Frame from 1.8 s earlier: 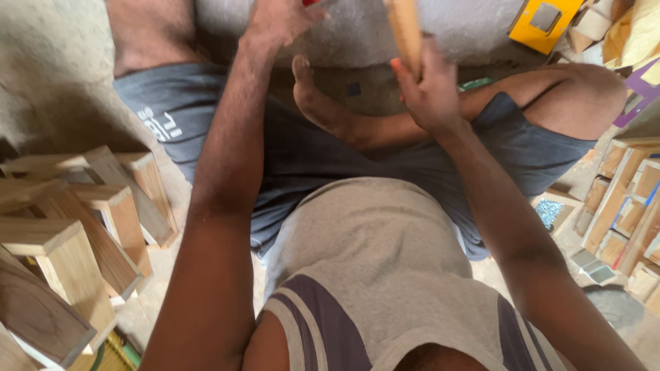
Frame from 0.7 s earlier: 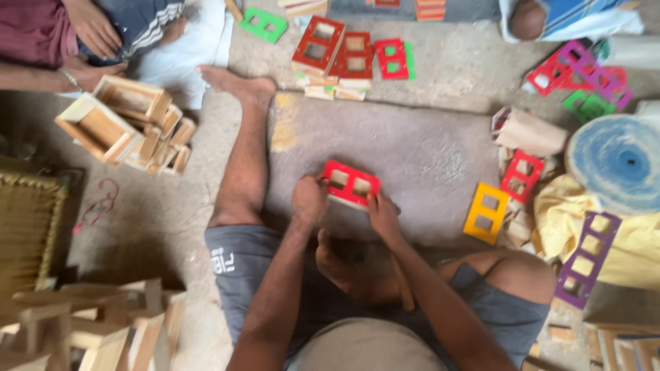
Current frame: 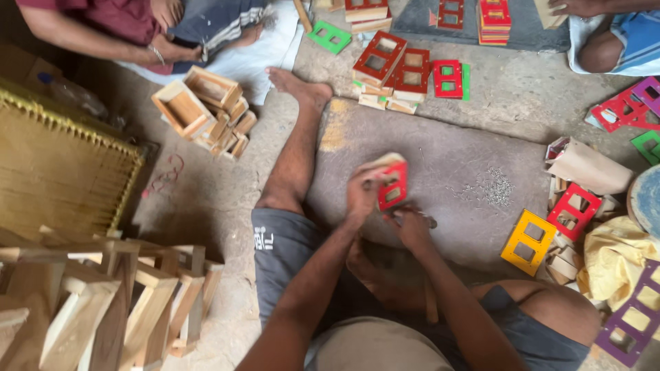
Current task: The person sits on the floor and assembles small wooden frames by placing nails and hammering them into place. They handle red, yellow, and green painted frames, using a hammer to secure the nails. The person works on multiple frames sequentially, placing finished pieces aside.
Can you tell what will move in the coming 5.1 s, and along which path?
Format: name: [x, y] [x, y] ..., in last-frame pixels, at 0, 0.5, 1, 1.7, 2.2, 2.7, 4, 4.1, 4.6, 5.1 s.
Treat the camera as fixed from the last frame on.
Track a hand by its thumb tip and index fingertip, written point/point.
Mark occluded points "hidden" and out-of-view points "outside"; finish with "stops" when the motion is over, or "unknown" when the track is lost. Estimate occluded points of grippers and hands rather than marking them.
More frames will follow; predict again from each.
hammer with wooden handle: [429, 278] [426, 241] [411, 201] [420, 229] [438, 228] [413, 238] [412, 252] [412, 252] [412, 252] [414, 231]
wooden box with red two-window plate: [390, 183] [387, 180] [385, 183] [361, 158] [361, 187] [361, 187] [350, 189] [359, 184] [365, 188] [361, 182]
left hand: [380, 177]/[377, 168] [382, 187]/[387, 174] [381, 190]/[369, 159] [347, 167]/[342, 162] [314, 159]/[320, 156] [325, 159]/[334, 154] [349, 174]/[349, 173] [350, 174]/[348, 172] [358, 173]/[351, 162] [344, 198]/[351, 167]
right hand: [386, 215]/[396, 214] [420, 247]/[432, 222] [413, 219]/[416, 192] [414, 237]/[426, 216] [436, 229]/[445, 216] [409, 239]/[417, 223] [498, 261]/[543, 203] [565, 273]/[628, 223] [462, 238]/[446, 201] [404, 249]/[410, 227]

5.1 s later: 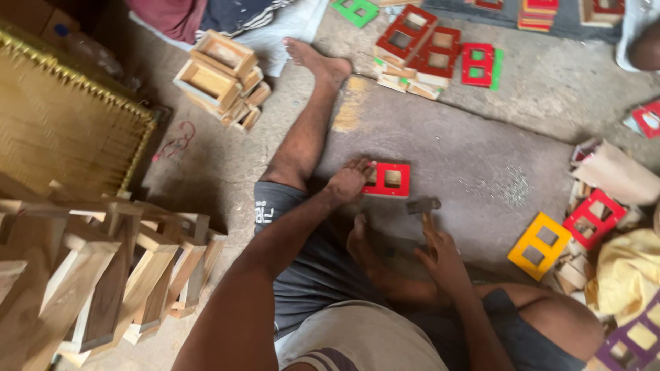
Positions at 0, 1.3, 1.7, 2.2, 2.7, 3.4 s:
hammer with wooden handle: [431, 237] [405, 181] [419, 240] [433, 283] stops
wooden box with red two-window plate: [384, 178] [413, 178] [393, 160] [392, 170] [397, 177] [397, 177]
left hand: [363, 192]/[375, 161] [393, 187]/[383, 152] [381, 168]/[377, 149] [371, 188]/[376, 153] [454, 208]/[451, 178] [438, 199]/[441, 195]
right hand: [418, 253]/[427, 232] [405, 206]/[414, 177] [414, 251]/[425, 228] [444, 260]/[447, 239] [460, 247]/[462, 230] [462, 237]/[467, 222]

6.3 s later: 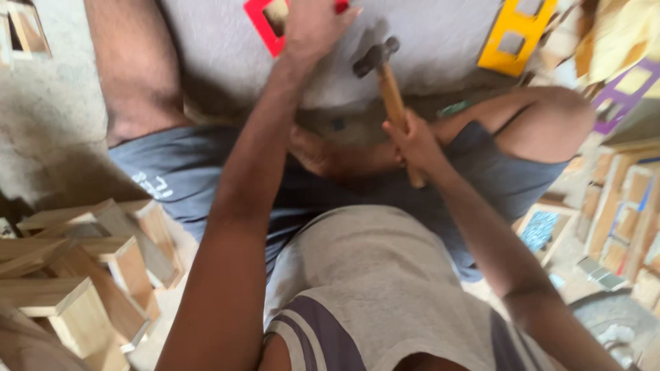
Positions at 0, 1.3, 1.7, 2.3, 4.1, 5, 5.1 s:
hammer with wooden handle: [393, 103] [369, 94] [365, 89] [365, 90] [319, 67] [350, 62] [371, 71]
wooden box with red two-window plate: hidden [287, 9] [287, 9] [289, 2] [272, 34] [283, 42] [283, 31]
right hand: [387, 119]/[393, 116] [365, 109]/[377, 103] [367, 108]/[379, 94] [356, 110]/[365, 97] [328, 90]/[331, 70] [348, 85]/[357, 64] [360, 96]/[369, 71]

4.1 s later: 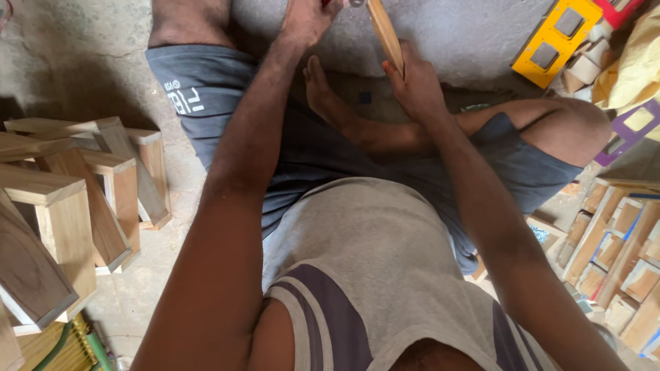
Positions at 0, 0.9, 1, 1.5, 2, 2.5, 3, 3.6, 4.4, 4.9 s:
hammer with wooden handle: [387, 37] [417, 39] [450, 46] [422, 36] [384, 100] [385, 87] [390, 95] [411, 87] [402, 102] [411, 103]
wooden box with red two-window plate: [328, 3] [335, 14] [339, 2] outside outside outside outside stops
plain open wooden box: outside outside outside outside outside outside outside outside [326, 5] outside
left hand: [337, 2]/[329, 5] [338, 12]/[324, 18] unknown
right hand: [384, 64]/[391, 45] [406, 62]/[416, 45] [428, 70]/[439, 48] [408, 72]/[420, 60] [388, 121]/[398, 112] [385, 110]/[397, 101] [382, 111]/[387, 74] [396, 108]/[415, 79] [389, 102]/[403, 82] [418, 73]/[429, 65]

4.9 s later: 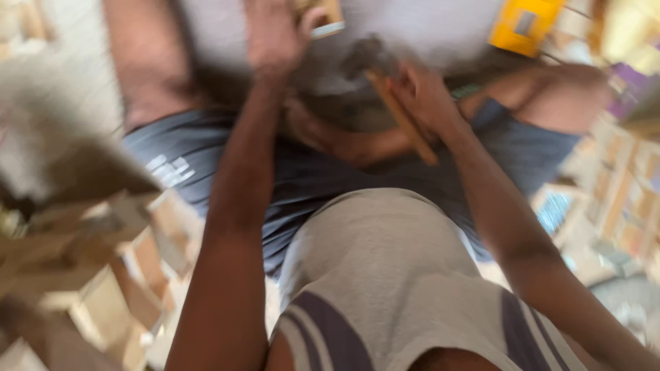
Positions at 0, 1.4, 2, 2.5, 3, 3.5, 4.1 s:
plain open wooden box: [320, 14] [297, 24] [291, 13] outside [302, 6] [286, 24] [279, 15]
yellow two-window plate: [526, 21] [292, 23] [288, 9] outside [301, 2] [286, 20] [279, 11]
left hand: [316, 9]/outside [272, 51]/[262, 3] [258, 41]/[246, 13] [313, 16]/outside outside [300, 18]/[303, 8] [299, 11]/[302, 1]
right hand: [392, 78]/[403, 65] [332, 49]/outside [320, 30]/outside [326, 38]/[330, 7] [348, 31]/[345, 1] [323, 51]/[324, 22] [323, 45]/outside

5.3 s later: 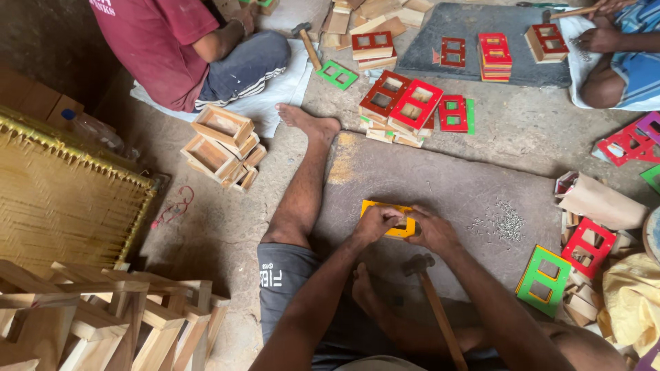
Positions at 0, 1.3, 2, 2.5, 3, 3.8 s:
hammer with wooden handle: [436, 307] [436, 307] [442, 270] [454, 254] [463, 250] [454, 305]
right hand: [407, 240]/[409, 211] [410, 244]/[411, 213] [435, 287]/[445, 284] [443, 276]/[452, 266] [450, 271]/[456, 267] [445, 294]/[451, 269]

